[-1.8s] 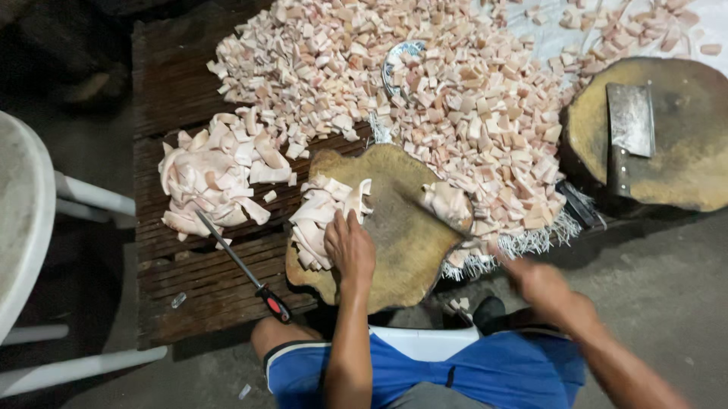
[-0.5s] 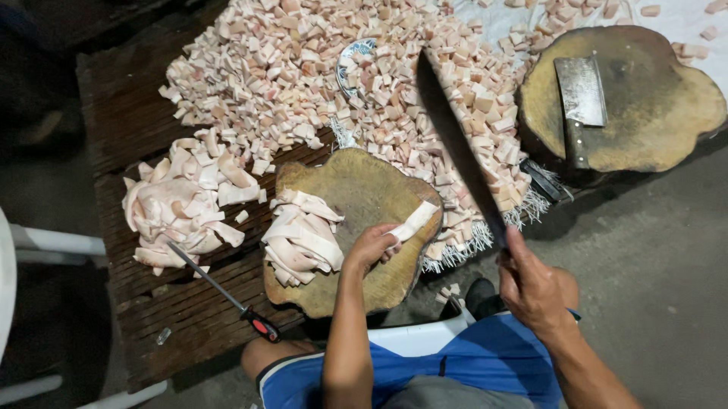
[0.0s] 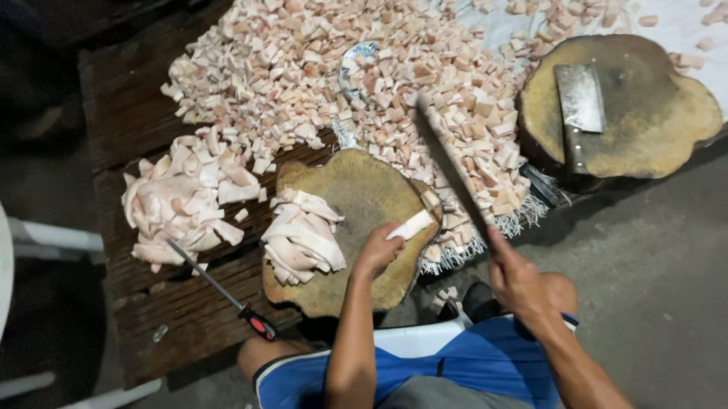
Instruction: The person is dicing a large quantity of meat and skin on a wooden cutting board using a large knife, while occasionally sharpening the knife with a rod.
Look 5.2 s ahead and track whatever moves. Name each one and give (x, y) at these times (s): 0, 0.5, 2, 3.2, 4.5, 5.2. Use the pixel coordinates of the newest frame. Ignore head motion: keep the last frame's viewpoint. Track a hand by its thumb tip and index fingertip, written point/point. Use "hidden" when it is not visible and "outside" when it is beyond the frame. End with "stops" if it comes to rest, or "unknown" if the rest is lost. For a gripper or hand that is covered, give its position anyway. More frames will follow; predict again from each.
long dark machete: (458, 184) (439, 207) (417, 245) (456, 180) (413, 229) (418, 248)
strip of pork skin: (318, 207) (318, 207) (321, 202) (416, 229) (410, 238) hidden
left hand: (403, 241)/(408, 229) (403, 246)/(396, 234) (355, 226)/(335, 214) (408, 233)/(405, 225) (401, 238)/(402, 240) (318, 195)/(302, 193)
right hand: (497, 266)/(496, 229) (477, 272)/(470, 232) (478, 305)/(459, 262) (495, 275)/(500, 241) (465, 292)/(449, 253) (476, 312)/(462, 270)

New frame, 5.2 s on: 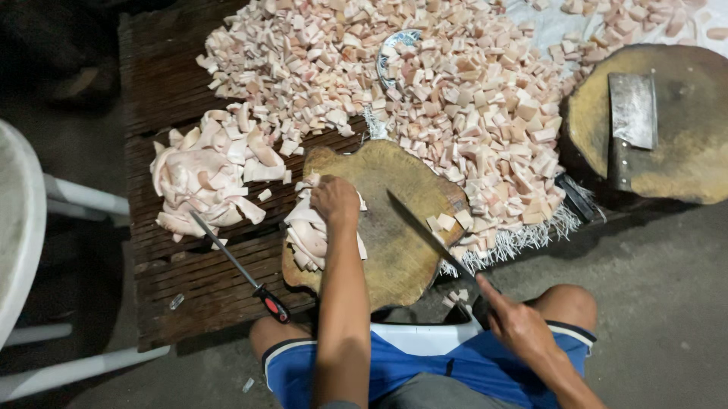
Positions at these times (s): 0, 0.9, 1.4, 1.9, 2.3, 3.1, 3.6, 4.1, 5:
long dark machete: (438, 245) (466, 211) (472, 213) (508, 176) (463, 208) (485, 176) (470, 199) (459, 220) (445, 221)
strip of pork skin: (347, 193) (368, 170) (442, 210) (445, 226) (438, 225) (438, 224) (430, 223) hidden hidden
left hand: (341, 182)/(325, 179) (385, 177)/(356, 169) (435, 222)/(431, 204) (441, 241)/(422, 223) (429, 237)/(419, 224) (432, 235)/(420, 222) (433, 232)/(423, 217) (378, 225)/(371, 214) (381, 219)/(372, 200)
right hand: (491, 316)/(481, 272) (493, 271)/(496, 237) (499, 279)/(503, 247) (527, 288)/(548, 259) (496, 279)/(497, 240) (524, 281)/(533, 248) (503, 274)/(505, 238) (511, 283)/(496, 245) (473, 281)/(476, 252)

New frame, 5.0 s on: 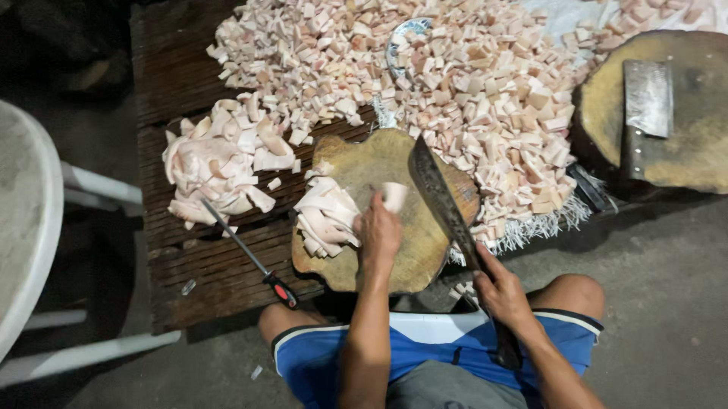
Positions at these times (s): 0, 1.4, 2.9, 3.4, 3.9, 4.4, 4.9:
long dark machete: (450, 214) (487, 206) (488, 201) (527, 208) (459, 233) (479, 202) (456, 212)
pinkish strip of pork skin: (394, 197) (425, 198) (467, 173) stops
strip of pork skin: hidden (435, 178) (506, 169) (489, 177) (411, 192) (435, 228) (432, 228)
strip of pork skin: hidden (421, 230) (381, 221) stops
left hand: (387, 211)/(378, 193) (417, 218)/(417, 199) (432, 215)/(421, 195) (479, 189)/(471, 175) (409, 194)/(409, 185) (424, 233)/(427, 229) (419, 231)/(417, 221)
right hand: (479, 273)/(481, 245) (506, 272)/(514, 241) (499, 270)/(510, 242) (527, 280)/(541, 251) (502, 300)/(499, 262) (510, 269)/(511, 232) (504, 279)/(493, 240)

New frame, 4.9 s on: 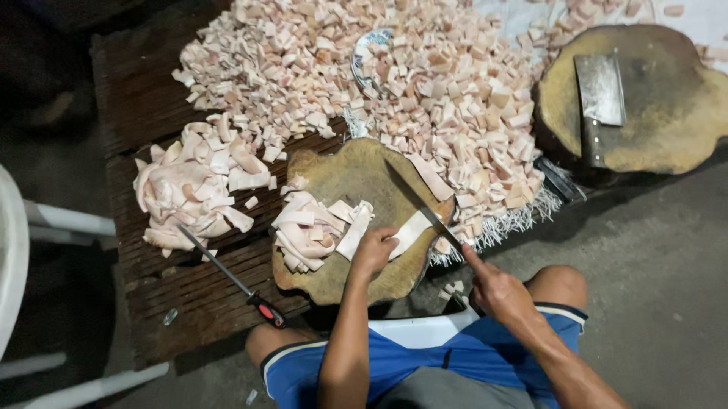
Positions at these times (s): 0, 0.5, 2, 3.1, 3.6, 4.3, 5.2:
long dark machete: (430, 216) (497, 139) (418, 224) (468, 202) (477, 210) (432, 254) (479, 152)
pinkish strip of pork skin: (430, 177) (430, 177) (430, 177) (430, 177) (430, 181) (357, 162) (433, 208)
left hand: (397, 237)/(394, 226) (401, 230)/(399, 223) (399, 231)/(393, 229) (410, 183)/(409, 171) (421, 188)/(414, 167) (361, 179)/(359, 175) (422, 230)/(418, 209)
right hand: (481, 279)/(468, 240) (512, 270)/(522, 238) (472, 290)/(459, 252) (488, 269)/(493, 240) (500, 278)/(504, 248) (493, 317)/(483, 279) (503, 256)/(510, 222)

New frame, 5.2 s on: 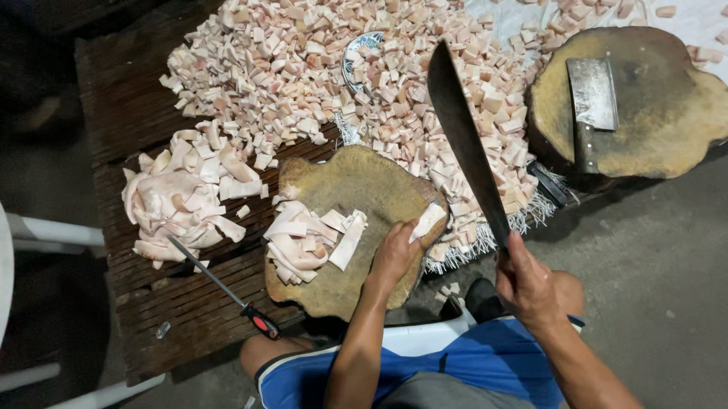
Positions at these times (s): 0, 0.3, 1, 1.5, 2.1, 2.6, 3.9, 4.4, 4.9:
long dark machete: (474, 162) (441, 207) (440, 189) (431, 201) (429, 210) (445, 215) (432, 212) (422, 217) (459, 164)
pinkish strip of pork skin: (428, 222) (423, 229) (418, 229) (417, 232) (411, 240) hidden hidden hidden hidden
strip of pork skin: (348, 240) (348, 240) (348, 240) (348, 240) (348, 240) (362, 243) (415, 241) (421, 234) (421, 235)
left hand: (418, 241)/(414, 220) (419, 243)/(413, 224) (413, 244)/(404, 231) (416, 241)/(407, 234) (392, 247)/(381, 233) (367, 256)/(355, 248) (399, 246)/(400, 241) (406, 240)/(404, 234) (405, 240)/(405, 236)
right hand: (499, 268)/(506, 234) (481, 275)/(473, 236) (481, 266)/(481, 230) (478, 275)/(472, 237) (478, 284)/(473, 248) (487, 278)/(481, 242) (476, 281)/(468, 242) (470, 283)/(460, 246) (494, 273)/(495, 237)

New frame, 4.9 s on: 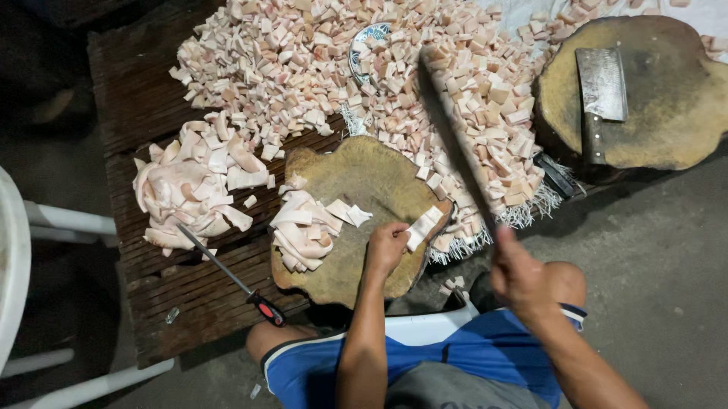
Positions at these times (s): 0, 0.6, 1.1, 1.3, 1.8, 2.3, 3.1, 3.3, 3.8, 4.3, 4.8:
long dark machete: (462, 157) (454, 170) (461, 157) (423, 217) (424, 221) (445, 176) (450, 202) (452, 206) (442, 210) (422, 218) (429, 220)
short strip of pork skin: (340, 211) (340, 211) (340, 211) (340, 211) (340, 211) (350, 209) (413, 216) (421, 210) (418, 236) stops
left hand: (408, 233)/(408, 229) (415, 227)/(413, 225) (409, 229)/(406, 225) (407, 230)/(406, 229) (395, 235)/(391, 235) (365, 217)/(337, 204) (406, 220)/(411, 211) (414, 224)/(419, 207) (405, 249)/(401, 237) (402, 242)/(401, 235) (406, 239)/(403, 232)
right hand: (495, 266)/(496, 229) (487, 270)/(489, 232) (499, 265)/(508, 228) (474, 277)/(463, 241) (478, 293)/(472, 254) (484, 239)/(479, 205) (484, 263)/(484, 232) (485, 265)/(485, 234) (480, 274)/(478, 239) (478, 285)/(463, 245) (478, 285)/(464, 248)

